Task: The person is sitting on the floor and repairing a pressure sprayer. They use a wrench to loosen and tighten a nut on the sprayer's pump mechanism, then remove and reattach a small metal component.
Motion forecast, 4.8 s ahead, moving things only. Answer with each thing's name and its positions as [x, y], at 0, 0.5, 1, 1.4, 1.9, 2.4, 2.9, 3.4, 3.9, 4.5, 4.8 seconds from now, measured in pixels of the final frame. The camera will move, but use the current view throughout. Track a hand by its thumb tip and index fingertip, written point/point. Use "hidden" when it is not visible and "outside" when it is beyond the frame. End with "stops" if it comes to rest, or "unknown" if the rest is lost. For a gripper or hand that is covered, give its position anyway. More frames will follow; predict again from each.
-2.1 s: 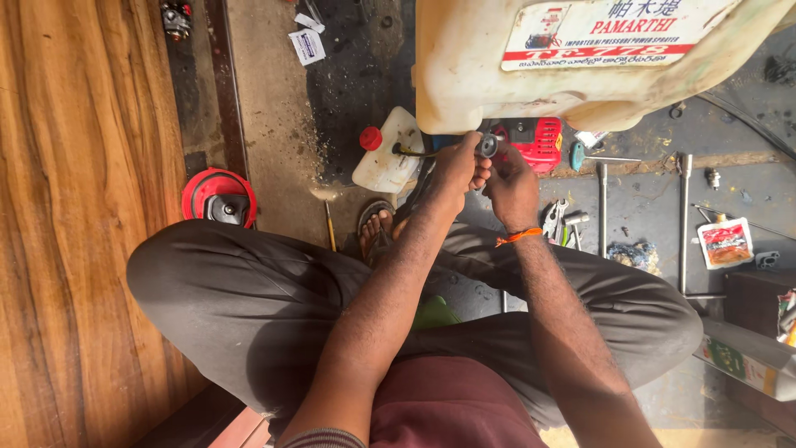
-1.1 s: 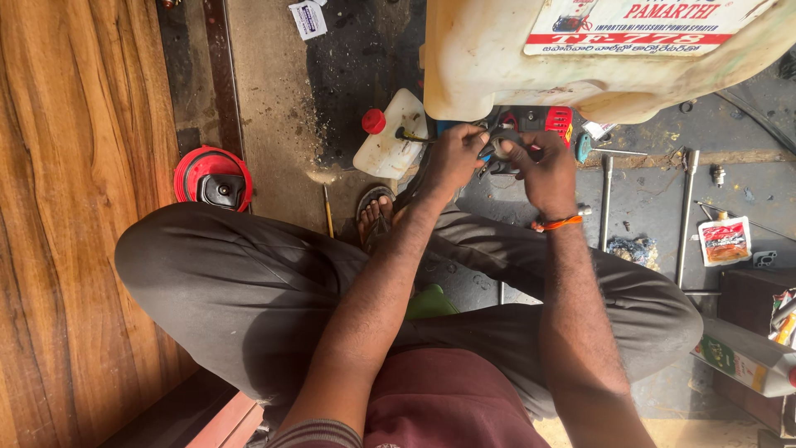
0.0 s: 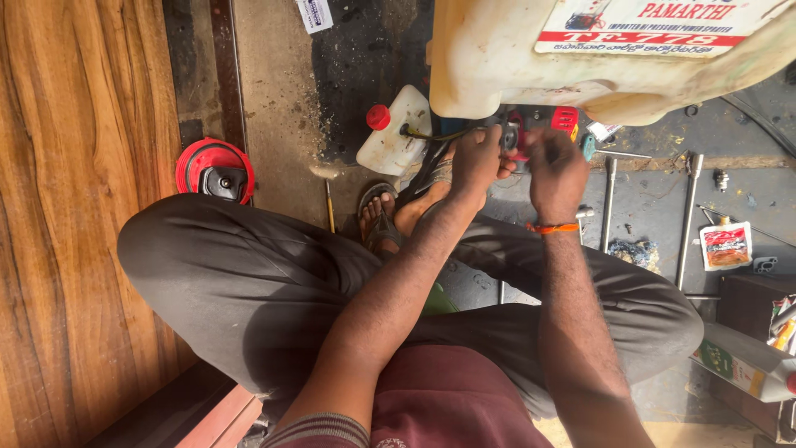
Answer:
metal valve assembly with round black knob: [507, 137] [504, 131] [493, 144] [493, 148] [507, 134] [491, 140] [503, 145] [504, 122] [495, 126] [489, 139] [492, 143]
left hand: [498, 125]/[507, 143] [495, 119]/[503, 138] [479, 125]/[489, 140] [494, 125]/[495, 132] [498, 140]/[495, 138] [501, 147]/[492, 142] [499, 134]/[497, 146] [498, 121]/[504, 127] [482, 120]/[490, 131] [477, 119]/[490, 130] [489, 123]/[491, 127]
right hand: [531, 137]/[531, 127] [492, 153]/[501, 144] [509, 149]/[525, 139] [502, 151]/[519, 138] [519, 132]/[526, 126] [496, 134]/[508, 117] [516, 140]/[514, 129] [501, 140]/[511, 136] [494, 142]/[514, 118] [507, 140]/[517, 115] [507, 139]/[519, 117]

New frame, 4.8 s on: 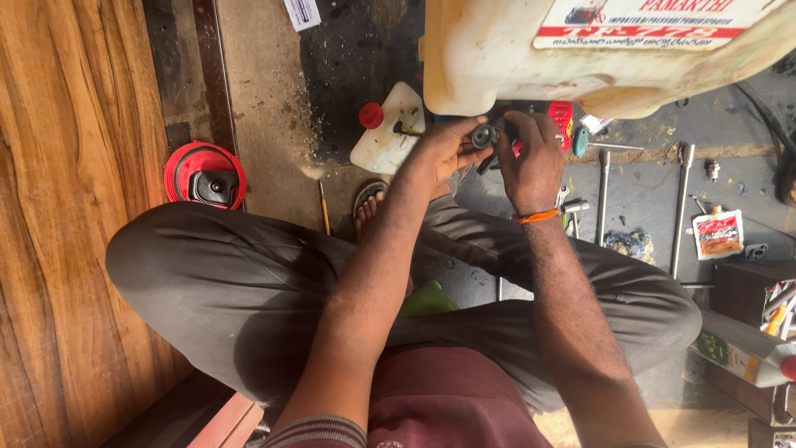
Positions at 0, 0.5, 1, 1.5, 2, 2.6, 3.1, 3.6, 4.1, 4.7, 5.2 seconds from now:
metal valve assembly with round black knob: [486, 138] [498, 134] [490, 136] [467, 134] [495, 116] [487, 137] [494, 136] [500, 129] [484, 131] [490, 131] [505, 106]
left hand: [482, 118]/[484, 123] [487, 124]/[493, 126] [493, 133]/[487, 131] [489, 137]/[493, 141] [489, 115]/[500, 122] [478, 120]/[484, 138] [493, 114]/[493, 119] [490, 127]/[491, 128] [493, 134]/[491, 133] [483, 127]/[493, 129] [498, 104]/[518, 110]
right hand: [501, 135]/[513, 112] [506, 124]/[527, 119] [493, 129]/[507, 107] [472, 132]/[485, 122] [504, 148]/[514, 140] [500, 136]/[516, 124] [498, 139]/[518, 127] [507, 120]/[520, 120] [483, 128]/[496, 103] [528, 125]/[529, 120] [509, 125]/[517, 119]

